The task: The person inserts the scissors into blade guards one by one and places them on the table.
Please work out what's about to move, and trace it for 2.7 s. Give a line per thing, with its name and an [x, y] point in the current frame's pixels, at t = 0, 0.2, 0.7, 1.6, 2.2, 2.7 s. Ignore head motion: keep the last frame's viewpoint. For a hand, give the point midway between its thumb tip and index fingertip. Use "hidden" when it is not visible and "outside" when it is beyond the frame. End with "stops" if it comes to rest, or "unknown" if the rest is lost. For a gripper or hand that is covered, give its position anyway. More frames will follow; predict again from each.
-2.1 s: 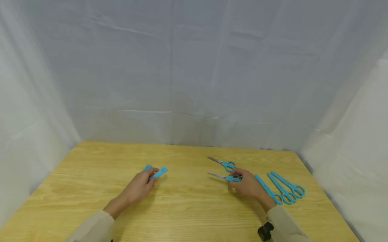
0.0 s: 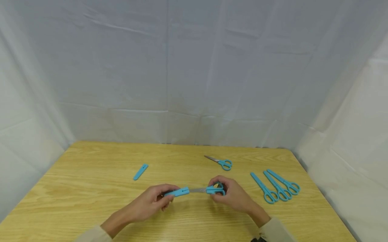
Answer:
blue-handled scissors: [210, 190] [208, 191] [204, 192] [204, 193] [208, 190] [234, 177]
blue blade guard: [178, 193] [180, 194] [181, 193] [185, 194] [190, 189] [218, 173]
left hand: [174, 190] [177, 192] [178, 191] [183, 193] [187, 187] [192, 181]
right hand: [204, 188] [201, 189] [198, 189] [195, 191] [200, 187] [225, 175]

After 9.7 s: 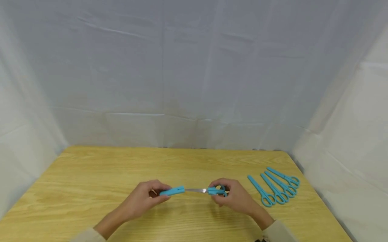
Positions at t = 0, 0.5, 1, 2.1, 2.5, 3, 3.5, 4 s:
blue-handled scissors: [211, 191] [205, 199] [204, 200] [203, 203] [215, 197] [248, 192] [255, 196] [254, 198]
blue blade guard: [173, 192] [180, 200] [183, 202] [184, 203] [197, 191] [235, 183] [242, 189] [240, 190]
left hand: [168, 191] [174, 200] [178, 202] [183, 201] [186, 189] [194, 185] [200, 186] [199, 186]
right hand: [204, 190] [198, 196] [197, 199] [195, 200] [208, 194] [238, 188] [247, 191] [245, 194]

